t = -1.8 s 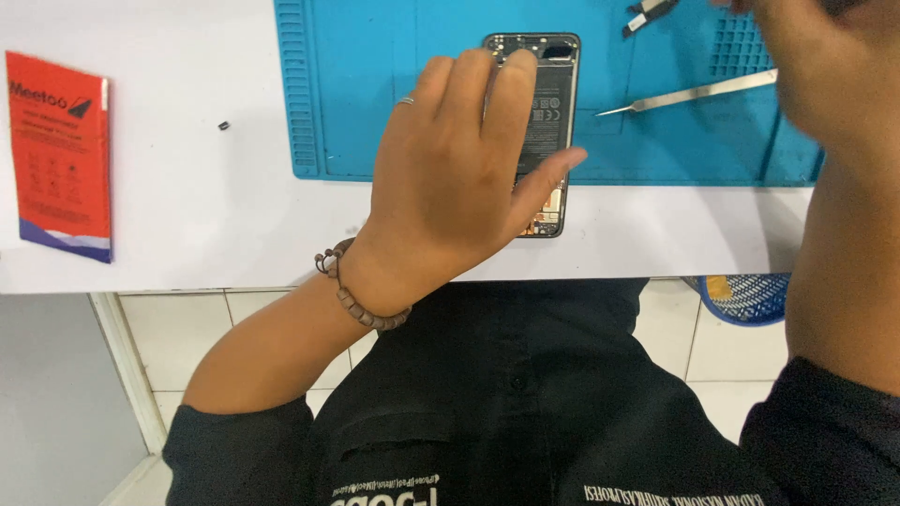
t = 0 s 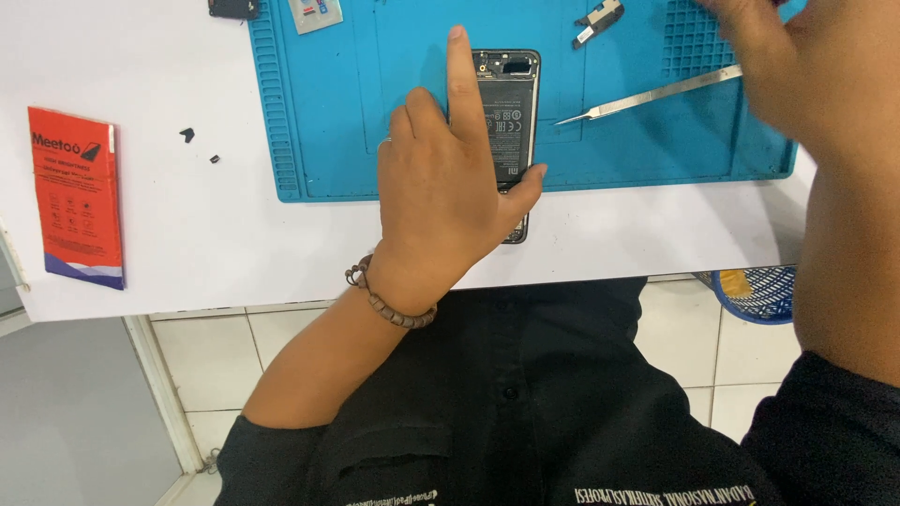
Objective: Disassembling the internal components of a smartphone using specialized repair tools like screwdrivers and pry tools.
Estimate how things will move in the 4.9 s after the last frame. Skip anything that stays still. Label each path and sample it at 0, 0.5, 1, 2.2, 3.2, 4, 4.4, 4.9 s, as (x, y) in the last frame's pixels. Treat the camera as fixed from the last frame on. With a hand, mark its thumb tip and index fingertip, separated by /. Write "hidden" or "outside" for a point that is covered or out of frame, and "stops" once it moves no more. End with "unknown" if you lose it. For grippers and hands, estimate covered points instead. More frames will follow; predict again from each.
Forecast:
opened smartphone: (503, 141) (502, 129) (481, 107) (496, 136) (484, 136) (485, 145) (482, 138) (497, 141)
thin metal opening pick: hidden (616, 101) (550, 128) (554, 117) (557, 125) (553, 151) (552, 127) (562, 110)
left hand: (545, 165)/(455, 36) (505, 136)/(493, 128) (445, 97)/(471, 36) (459, 183)/(479, 106) (428, 154)/(470, 94) (421, 145)/(470, 96) (430, 139)/(464, 92) (452, 170)/(484, 108)
right hand: outside (620, 97)/(633, 83) (559, 127)/(576, 115) (562, 111)/(578, 129) (554, 135)/(574, 143) (552, 157)/(577, 158) (548, 132)/(578, 143) (560, 113)/(585, 136)

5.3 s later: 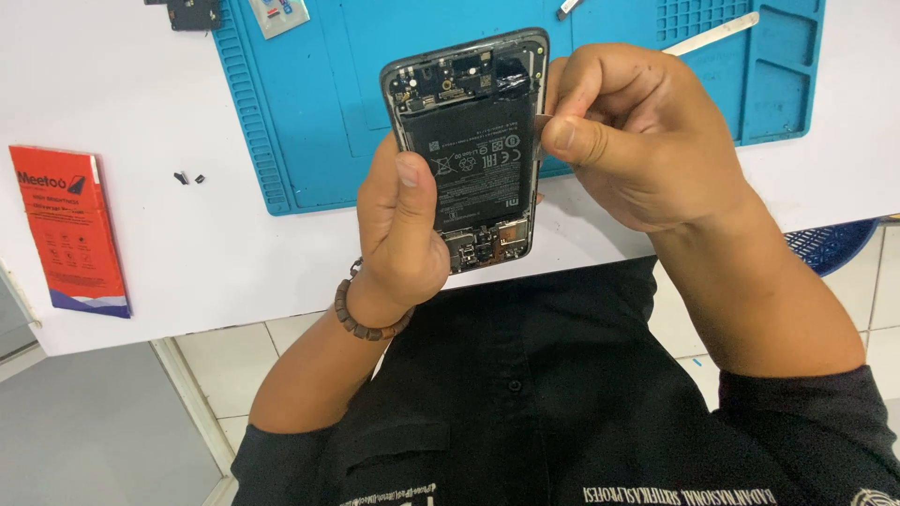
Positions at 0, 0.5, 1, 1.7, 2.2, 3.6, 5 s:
opened smartphone: (471, 155) (464, 144) (470, 143) (444, 144) (449, 135) (561, 95) (629, 107)
thin metal opening pick: (543, 126) (534, 111) (540, 148) (517, 154) (522, 136) (640, 155) (640, 155)
metal tweezers: (689, 45) (689, 45) (689, 45) (689, 45) (689, 45) (711, 83) hidden
left hand: (411, 162)/(450, 106) (410, 147)/(452, 103) (410, 157)/(459, 112) (393, 127)/(447, 125) (402, 118)/(445, 136) (564, 175)/outside (630, 171)/(676, 55)
right hand: (548, 133)/(565, 132) (530, 115)/(561, 127) (529, 163)/(561, 172) (521, 169)/(546, 167) (516, 151)/(552, 156) (744, 88)/(759, 72) unknown

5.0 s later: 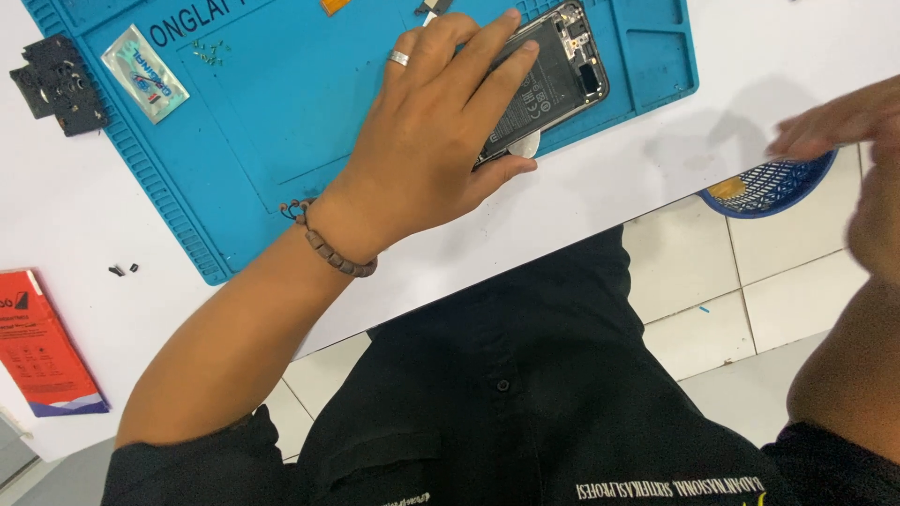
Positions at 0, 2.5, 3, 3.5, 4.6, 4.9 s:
opened smartphone: (532, 96) (506, 120) (506, 120) (506, 120) (538, 113) (535, 110)
metal tweezers: hidden (641, 173) (687, 174) (581, 178) (546, 146) (537, 139)

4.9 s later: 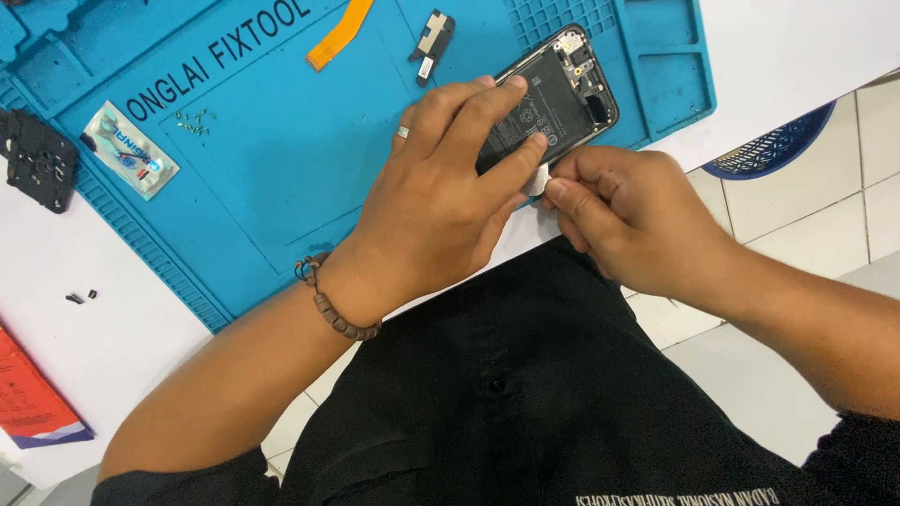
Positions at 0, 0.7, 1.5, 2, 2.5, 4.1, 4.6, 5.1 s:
opened smartphone: (534, 119) (518, 115) (518, 114) (521, 113) (530, 122) (544, 125) (545, 118) (557, 114)
metal tweezers: (548, 180) (556, 192) (552, 189) (574, 226) (568, 212) (583, 258) stops
left hand: (521, 182)/(537, 144) (531, 180)/(537, 139) (537, 183)/(534, 133) (538, 186)/(537, 140) (549, 189)/(550, 146) (595, 224)/(553, 87) (589, 228)/(545, 92) (587, 222)/(542, 87)
right hand: (556, 183)/(569, 228) (560, 206)/(579, 236) (568, 198)/(584, 198) (556, 218)/(579, 195) (579, 228)/(578, 210) (670, 200)/(652, 199) unknown

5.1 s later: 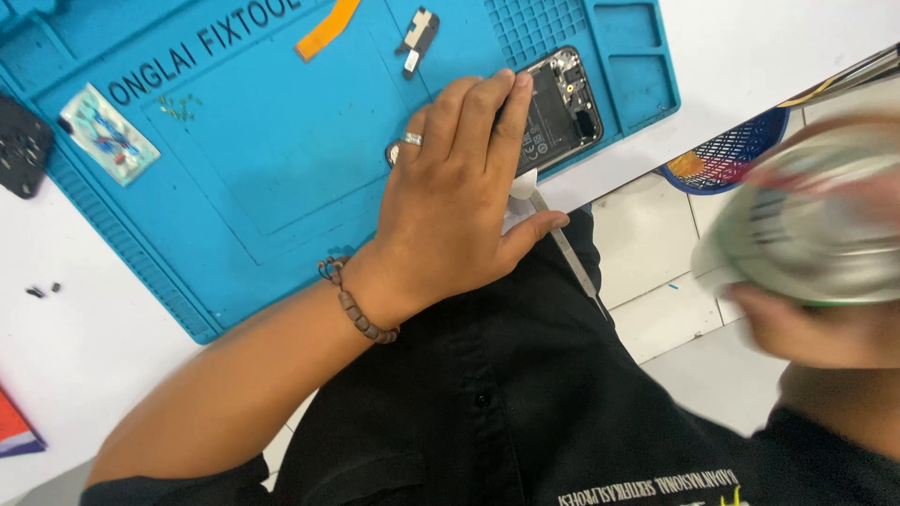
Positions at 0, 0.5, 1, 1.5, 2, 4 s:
green spray can with red straw: (809, 218) (624, 223) (618, 218) (620, 220) (618, 218) hidden
right hand: (736, 278)/(760, 163) (582, 242)/(618, 180) (582, 228)/(596, 174) (583, 227)/(598, 178) (580, 232)/(598, 179) (753, 179)/(732, 203)

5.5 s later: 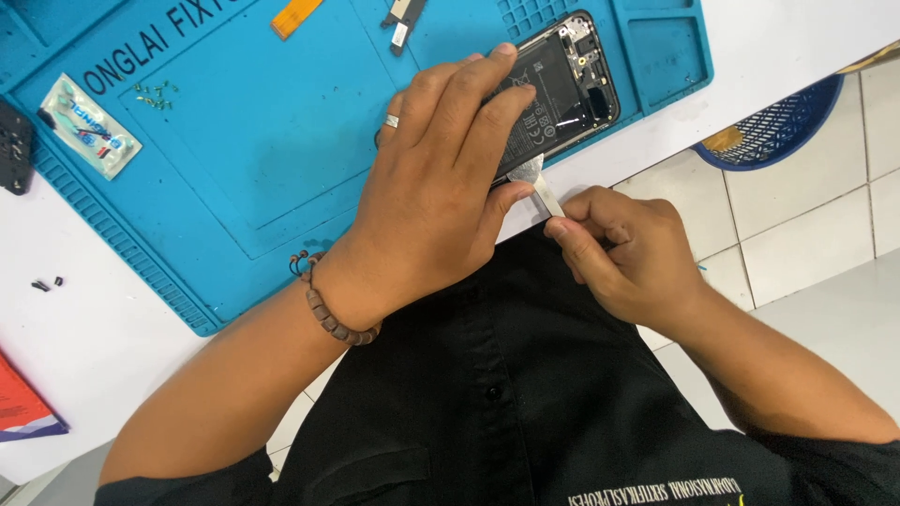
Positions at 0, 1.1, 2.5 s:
right hand: (556, 222)/(567, 242) (546, 208)/(551, 240) (559, 210)/(585, 236)

